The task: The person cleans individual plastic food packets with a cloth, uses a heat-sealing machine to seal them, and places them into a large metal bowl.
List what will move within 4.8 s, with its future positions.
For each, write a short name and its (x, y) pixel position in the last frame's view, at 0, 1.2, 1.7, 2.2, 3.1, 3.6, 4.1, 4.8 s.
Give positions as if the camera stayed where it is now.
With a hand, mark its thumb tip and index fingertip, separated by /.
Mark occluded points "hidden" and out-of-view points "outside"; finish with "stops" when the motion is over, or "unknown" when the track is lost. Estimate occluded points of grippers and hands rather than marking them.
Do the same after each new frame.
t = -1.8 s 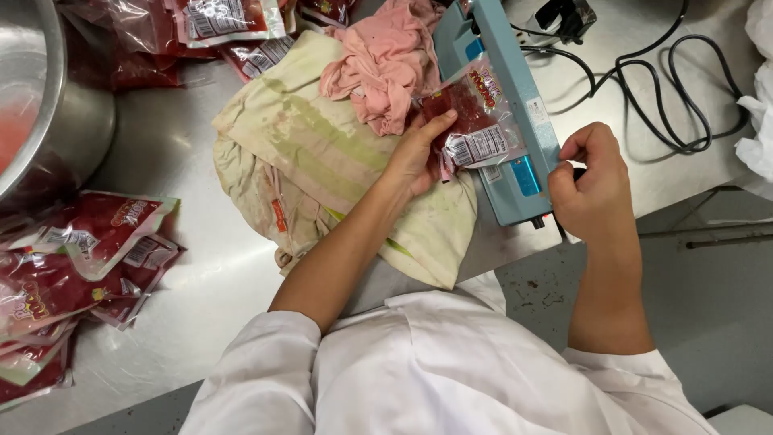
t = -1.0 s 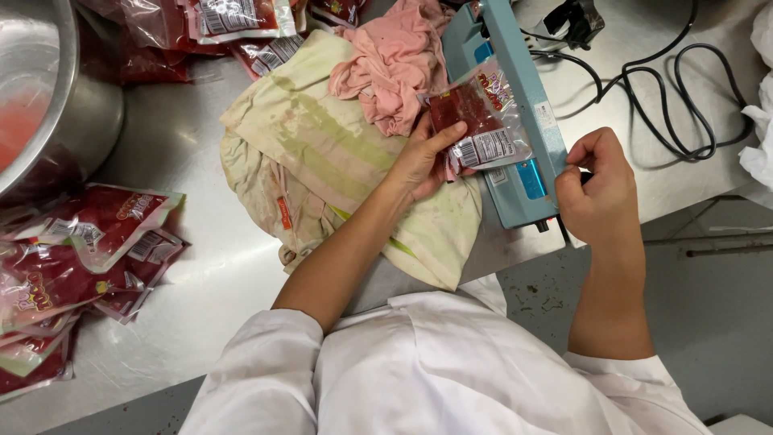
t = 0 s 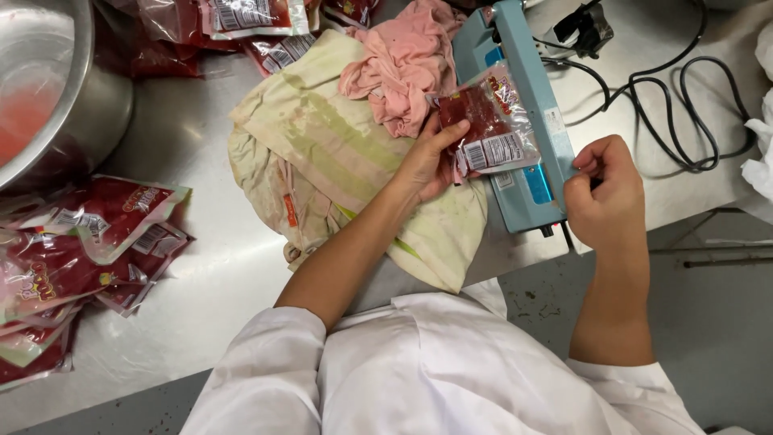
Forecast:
pork tocino packet: (486, 123) (488, 123) (451, 123) (379, 180) (373, 190) (369, 184) (387, 194) (409, 168)
left hand: (468, 124)/(464, 108) (476, 120)/(469, 107) (436, 122)/(433, 99) (348, 171)/(348, 147) (353, 178)/(350, 163) (344, 177)/(343, 155) (374, 201)/(381, 168) (385, 203)/(374, 160)
right hand: (585, 180)/(581, 170) (589, 175)/(581, 170) (650, 158)/(659, 128) (426, 177)/(425, 183) (404, 182)/(411, 190) (398, 173)/(404, 181) (410, 185)/(411, 199) (416, 192)/(421, 163)

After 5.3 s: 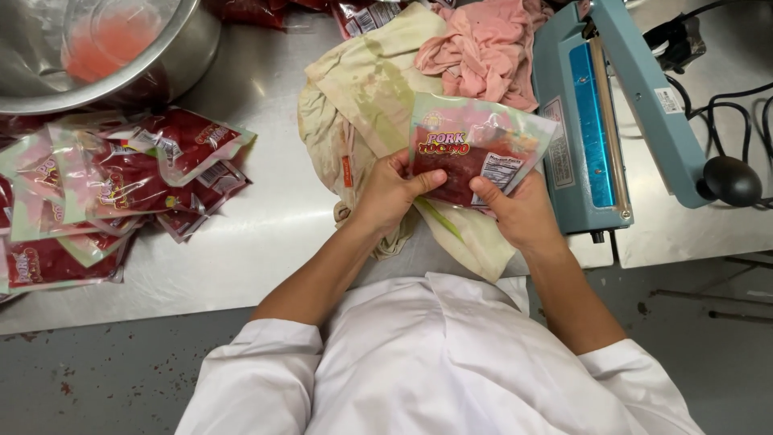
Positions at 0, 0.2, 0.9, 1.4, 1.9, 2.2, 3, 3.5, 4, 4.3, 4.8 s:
pork tocino packet: (477, 151) (475, 151) (483, 158) (485, 155) (482, 152) (481, 155) (582, 102) (578, 108) (543, 176) (571, 119) (558, 120)
pink cloth: (481, 53) (481, 53) (481, 53) (481, 53) (481, 53) (481, 53) (495, 27) (494, 43) (480, 64) stops
left hand: (449, 176)/(442, 153) (449, 175)/(442, 155) (445, 155)/(448, 147) (464, 196)/(454, 167) (460, 179)/(451, 152) (450, 176)/(446, 162) (504, 68)/(518, 58) (468, 52)/outside (520, 174)/(516, 168) (555, 113)/(549, 113) (547, 114)/(541, 111)
right hand: (468, 178)/(473, 157) (470, 177)/(472, 157) (467, 174)/(474, 150) (465, 184)/(476, 156) (463, 189)/(476, 161) (461, 197)/(473, 164) (564, 149)/(583, 123) (556, 162)/(573, 129) (667, 247)/(685, 240) outside (666, 184)/(667, 141)

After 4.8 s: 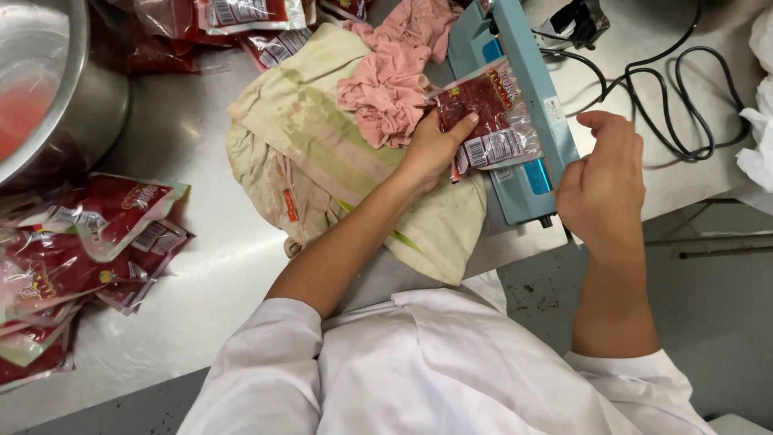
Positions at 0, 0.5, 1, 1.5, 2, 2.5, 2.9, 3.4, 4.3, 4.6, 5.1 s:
pork tocino packet: (487, 117) (488, 120) (489, 120) (489, 120) (487, 117) (451, 131) (390, 176) (376, 183) (375, 187) stops
left hand: (474, 114)/(470, 110) (469, 117)/(463, 118) (463, 118)/(461, 121) (464, 115)/(462, 121) (488, 122)/(482, 114) (430, 124)/(439, 120) (361, 167)/(368, 162) (351, 174)/(354, 168) (356, 175)/(356, 170) (350, 172)/(326, 151) (381, 187)/(380, 149)
right hand: (591, 167)/(583, 126) (591, 172)/(584, 130) (592, 174)/(584, 131) (592, 175)/(582, 134) (592, 165)/(583, 129) (623, 159)/(620, 106) (439, 169)/(439, 179) (414, 174)/(417, 183) (405, 177)/(408, 187) (401, 180)/(407, 188) (400, 183)/(406, 195)

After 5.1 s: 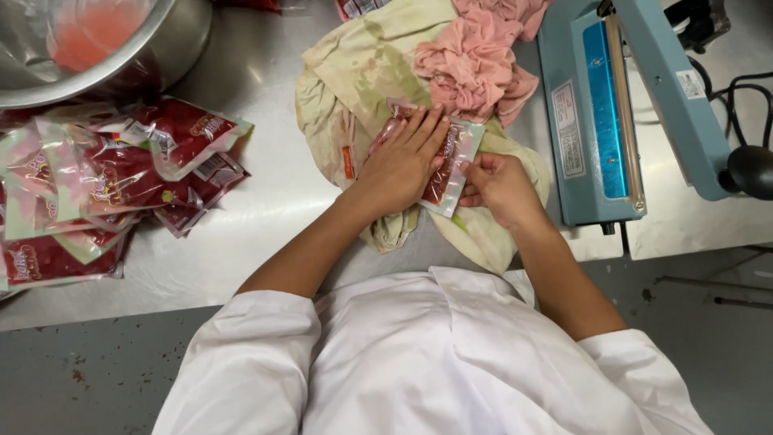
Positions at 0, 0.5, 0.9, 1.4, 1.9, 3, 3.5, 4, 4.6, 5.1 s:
pork tocino packet: (429, 157) (424, 155) (435, 155) (448, 135) outside outside outside stops
left hand: (441, 160)/(447, 121) (456, 239)/(462, 138) (414, 131)/(428, 121) (439, 156)/(428, 147) (366, 61)/(333, 6) outside outside outside outside outside
right hand: (460, 159)/(465, 173) (465, 153)/(469, 164) (451, 171)/(451, 137) (446, 166)/(450, 133) outside (481, 198)/(478, 204) (486, 195)/(474, 185) (480, 199)/(465, 189) stops

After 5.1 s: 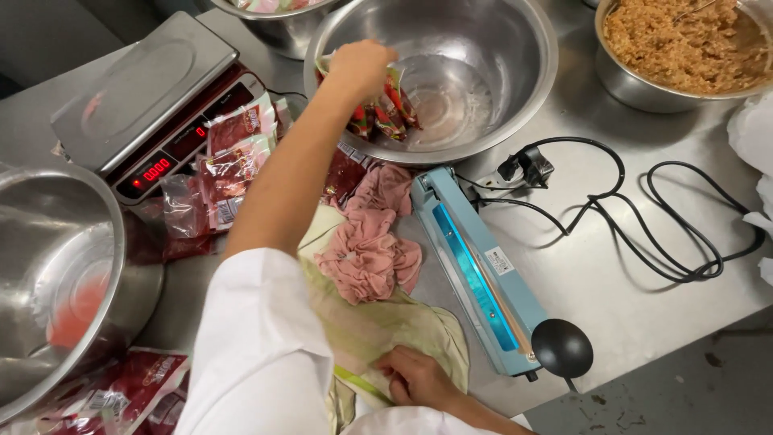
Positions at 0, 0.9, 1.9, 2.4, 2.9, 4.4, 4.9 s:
pork tocino packet: (400, 97) (413, 92) (325, 264) (337, 330) (349, 337) (345, 337) (341, 331)
left hand: (368, 82)/(392, 63) (392, 68)/(400, 70) (299, 246)/(325, 244) (289, 363)/(276, 332) (302, 337)/(308, 342) (343, 362)/(339, 340) (337, 375)/(329, 345)
right hand: (402, 376)/(380, 369) (401, 376)/(380, 369) (406, 296)/(414, 278) (373, 308)/(380, 312) (374, 321)/(369, 323) (342, 373)/(336, 333) (338, 362)/(338, 330)

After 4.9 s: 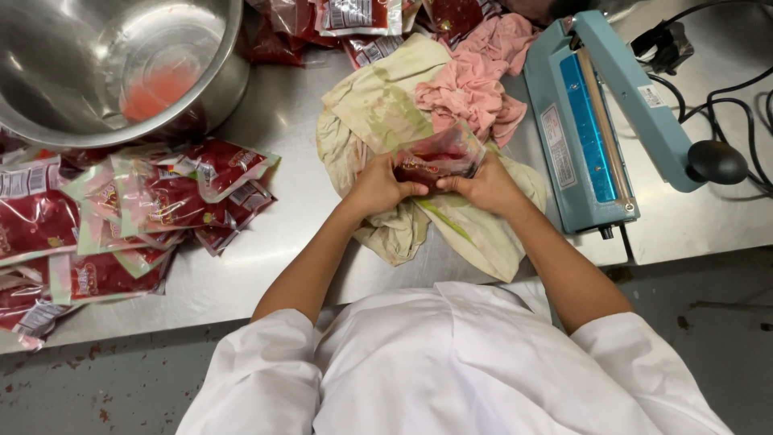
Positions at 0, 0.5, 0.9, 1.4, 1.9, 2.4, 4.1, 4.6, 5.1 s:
left hand: (430, 193)/(423, 170) (429, 199)/(419, 170) (433, 190)/(429, 168) (428, 171)/(423, 164) (426, 180)/(410, 160) (433, 181)/(421, 155) (388, 150)/(391, 150) outside outside
right hand: (433, 183)/(437, 156) (447, 193)/(445, 162) (440, 202)/(437, 164) (437, 168)/(442, 161) (446, 175)/(448, 150) (438, 179)/(442, 148) (469, 158)/(465, 162) (472, 161)/(465, 158) (472, 164)/(469, 155)

